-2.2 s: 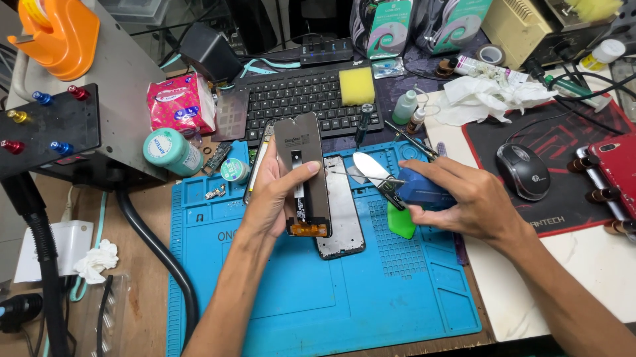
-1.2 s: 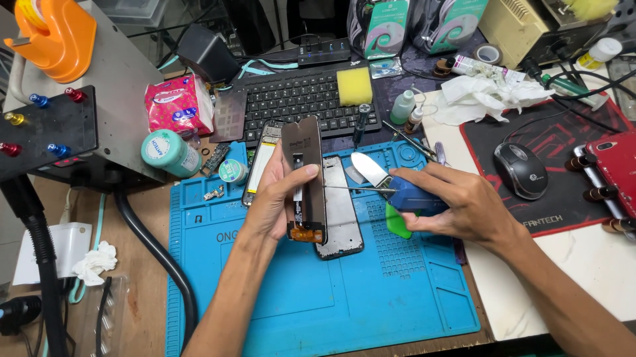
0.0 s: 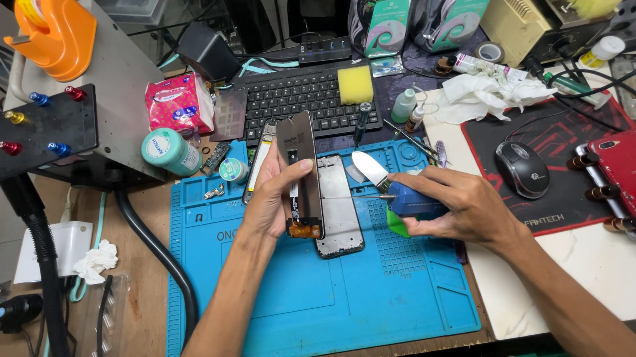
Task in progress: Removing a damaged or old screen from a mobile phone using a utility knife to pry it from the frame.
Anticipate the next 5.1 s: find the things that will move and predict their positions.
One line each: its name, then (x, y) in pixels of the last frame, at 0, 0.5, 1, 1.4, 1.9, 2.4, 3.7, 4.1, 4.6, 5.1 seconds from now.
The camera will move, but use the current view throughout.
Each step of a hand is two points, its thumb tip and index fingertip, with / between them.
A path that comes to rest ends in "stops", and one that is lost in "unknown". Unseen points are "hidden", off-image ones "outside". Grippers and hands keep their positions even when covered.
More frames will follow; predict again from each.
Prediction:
phone display panel with orange flex cable: (299, 176) (299, 175) (300, 175) (298, 175) (294, 165) (309, 177) (273, 155) (266, 150) (269, 156) (266, 156)
blue electric glue remover tool with metal rod: (414, 200) (417, 200) (413, 204) (412, 205) (419, 180) (410, 185) (397, 212) (400, 204) (407, 200) (411, 186)
left hand: (312, 161)/(297, 124) (309, 162)/(295, 124) (311, 162)/(295, 124) (308, 161)/(293, 124) (294, 144)/(286, 121) (304, 148)/(312, 133) (298, 160)/(253, 126) (293, 151)/(261, 130) (299, 151)/(267, 136) (326, 161)/(325, 144)
right hand: (402, 214)/(394, 181) (407, 213)/(398, 180) (402, 218)/(392, 184) (401, 220)/(390, 185) (398, 194)/(396, 153) (392, 201)/(392, 158) (382, 230)/(378, 193) (386, 224)/(382, 187) (391, 225)/(392, 177) (396, 208)/(399, 162)

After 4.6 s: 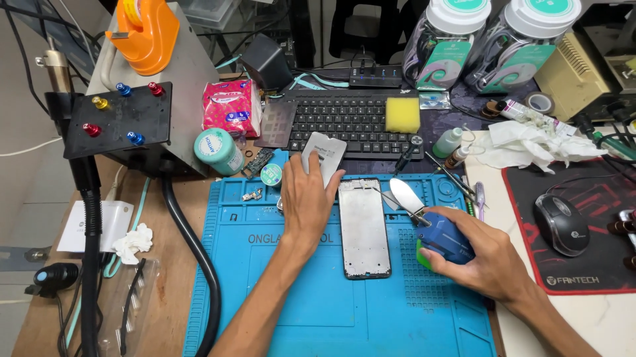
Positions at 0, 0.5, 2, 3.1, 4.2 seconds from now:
blue electric glue remover tool with metal rod: (444, 238) (451, 225) (446, 230) (454, 225) (455, 226)
left hand: (342, 171)/(313, 151) (376, 189)/(377, 173) (359, 191)/(369, 190) (352, 180)/(355, 177) (334, 184)/(336, 186)
right hand: (425, 260)/(432, 213) (432, 243)/(441, 199) (427, 241)/(431, 203) (434, 235)/(443, 198) (433, 236)/(442, 199)

